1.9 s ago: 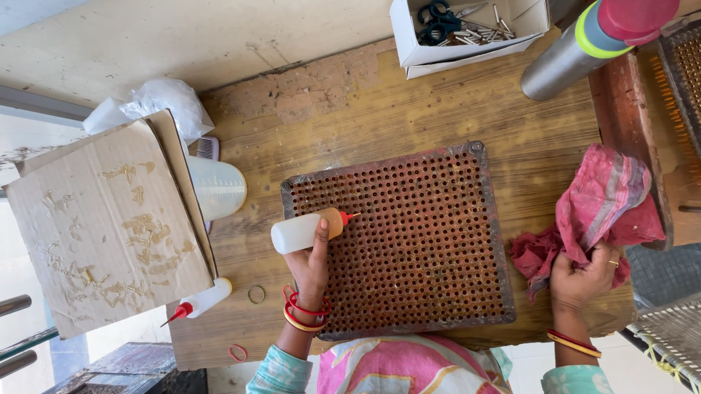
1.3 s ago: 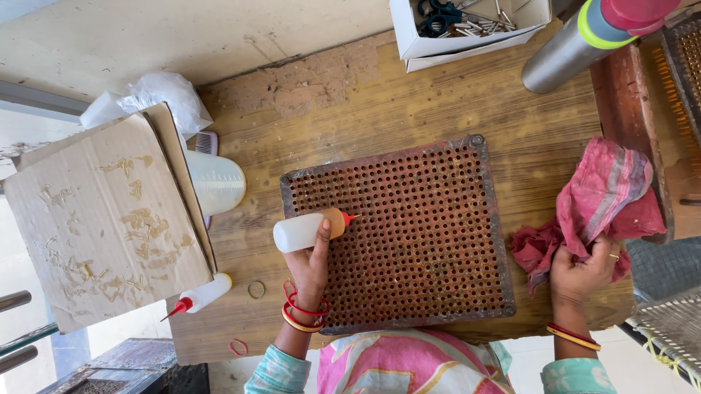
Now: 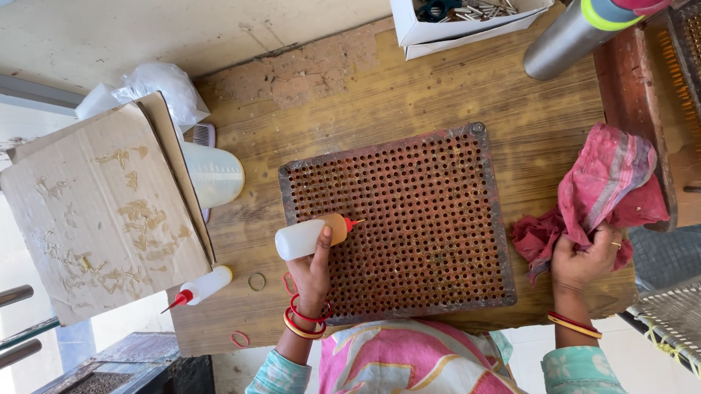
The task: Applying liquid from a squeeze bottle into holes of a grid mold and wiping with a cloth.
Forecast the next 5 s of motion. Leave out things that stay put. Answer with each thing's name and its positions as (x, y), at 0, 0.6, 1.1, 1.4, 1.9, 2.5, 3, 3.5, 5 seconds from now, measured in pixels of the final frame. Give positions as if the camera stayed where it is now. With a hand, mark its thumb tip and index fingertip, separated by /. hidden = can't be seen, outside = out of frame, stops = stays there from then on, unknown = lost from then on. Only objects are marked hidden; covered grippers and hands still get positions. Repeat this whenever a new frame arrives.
plastic squeeze bottle with red nozzle and amber liquid: (312, 235) (311, 243) (312, 250) (314, 249) (315, 255) (317, 262) (320, 262) (321, 266) (323, 275)
left hand: (326, 231)/(318, 225) (324, 239)/(318, 233) (328, 245)/(324, 242) (327, 246)/(321, 240) (328, 251)/(323, 246) (332, 257)/(326, 253) (336, 257)/(329, 252) (335, 263)/(330, 257) (338, 273)/(334, 267)

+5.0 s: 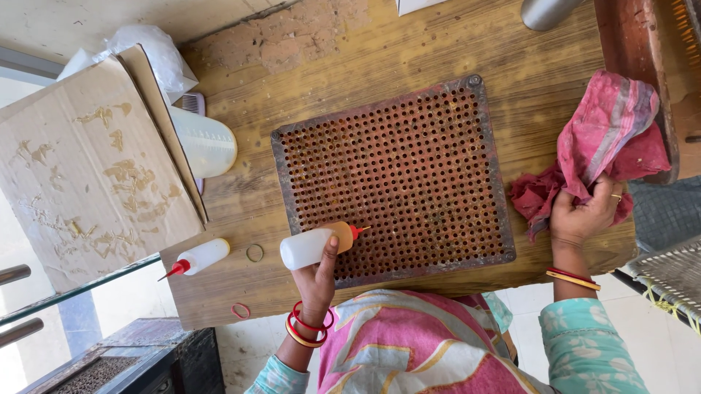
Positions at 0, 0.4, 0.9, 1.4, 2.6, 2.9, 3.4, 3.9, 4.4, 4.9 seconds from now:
plastic squeeze bottle with red nozzle and amber liquid: (318, 244) (319, 246) (312, 254) (319, 262) (317, 259) (319, 258) (319, 265) (325, 269) (324, 272) (322, 276)
left hand: (333, 240)/(329, 236) (335, 242)/(328, 235) (324, 250)/(321, 245) (337, 262)/(328, 251) (336, 256)/(329, 243) (338, 256)/(331, 248) (337, 266)/(330, 255) (342, 271)/(336, 259) (339, 274)/(334, 265) (341, 277)/(335, 268)

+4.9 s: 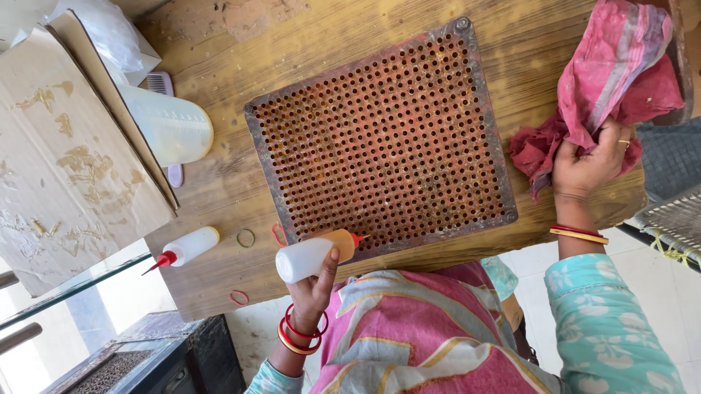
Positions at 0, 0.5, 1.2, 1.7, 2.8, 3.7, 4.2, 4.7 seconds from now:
plastic squeeze bottle with red nozzle and amber liquid: (315, 255) (319, 255) (322, 258) (317, 255) (246, 133) (259, 116) (259, 122) (263, 133)
left hand: (335, 254)/(329, 245) (336, 256)/(331, 247) (339, 260)/(333, 252) (335, 257)/(330, 248) (253, 123)/(253, 117) (270, 105)/(265, 105) (267, 112)/(264, 108) (273, 123)/(268, 121)
right hand: (574, 130)/(594, 122) (573, 133)/(594, 120) (573, 134)/(595, 121) (574, 134)/(596, 120) (575, 144)/(593, 135) stops

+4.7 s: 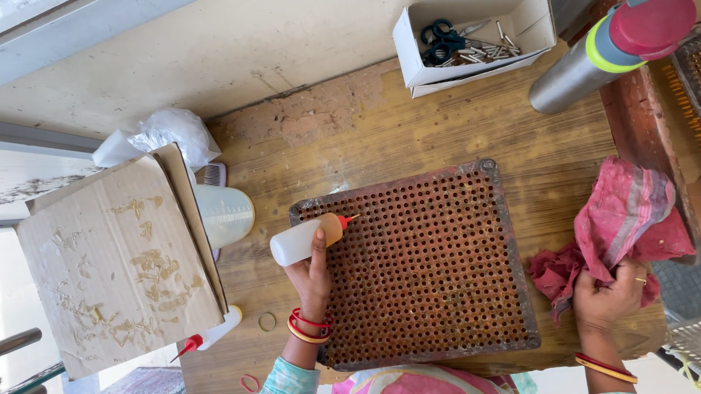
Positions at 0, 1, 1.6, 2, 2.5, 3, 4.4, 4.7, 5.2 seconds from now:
plastic squeeze bottle with red nozzle and amber liquid: (308, 239) (311, 247) (313, 254) (314, 261) (317, 262) (318, 268) (321, 285) (322, 292) (325, 292)
left hand: (319, 233)/(312, 226) (322, 243)/(315, 234) (323, 250)/(319, 241) (327, 257)/(320, 248) (332, 258)/(326, 252) (329, 265)/(323, 256) (334, 283)/(329, 274) (337, 290)/(329, 279) (341, 290)/(335, 282)

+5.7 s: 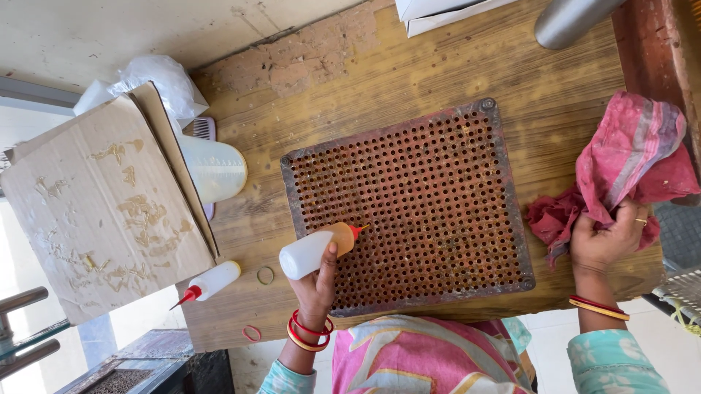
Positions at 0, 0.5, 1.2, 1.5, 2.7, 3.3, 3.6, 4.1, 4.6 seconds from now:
plastic squeeze bottle with red nozzle and amber liquid: (318, 250) (319, 255) (321, 262) (323, 263) (328, 274) (329, 281) (332, 281) (333, 289) (333, 298)
left hand: (332, 247)/(326, 238) (336, 253)/(329, 243) (338, 259)/(331, 247) (340, 261)/(334, 252) (348, 270)/(340, 256) (346, 276)/(339, 261) (351, 276)/(343, 264) (350, 285)/(342, 271) (351, 294)/(344, 281)

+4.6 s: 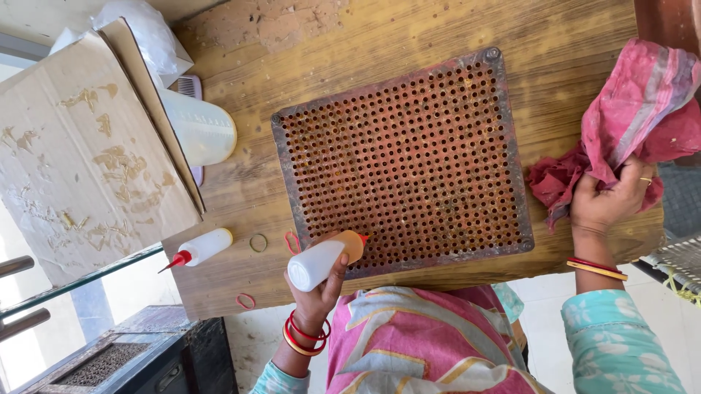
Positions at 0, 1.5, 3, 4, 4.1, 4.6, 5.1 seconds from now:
plastic squeeze bottle with red nozzle and amber liquid: (325, 259) (330, 269) (333, 278) (336, 280) (332, 273) (262, 147) (272, 125)
left hand: (345, 255)/(337, 243) (349, 265)/(340, 248) (353, 276)/(345, 260) (353, 281)/(350, 273) (349, 274)/(344, 266) (264, 137)/(274, 131) (279, 113)/(280, 110)

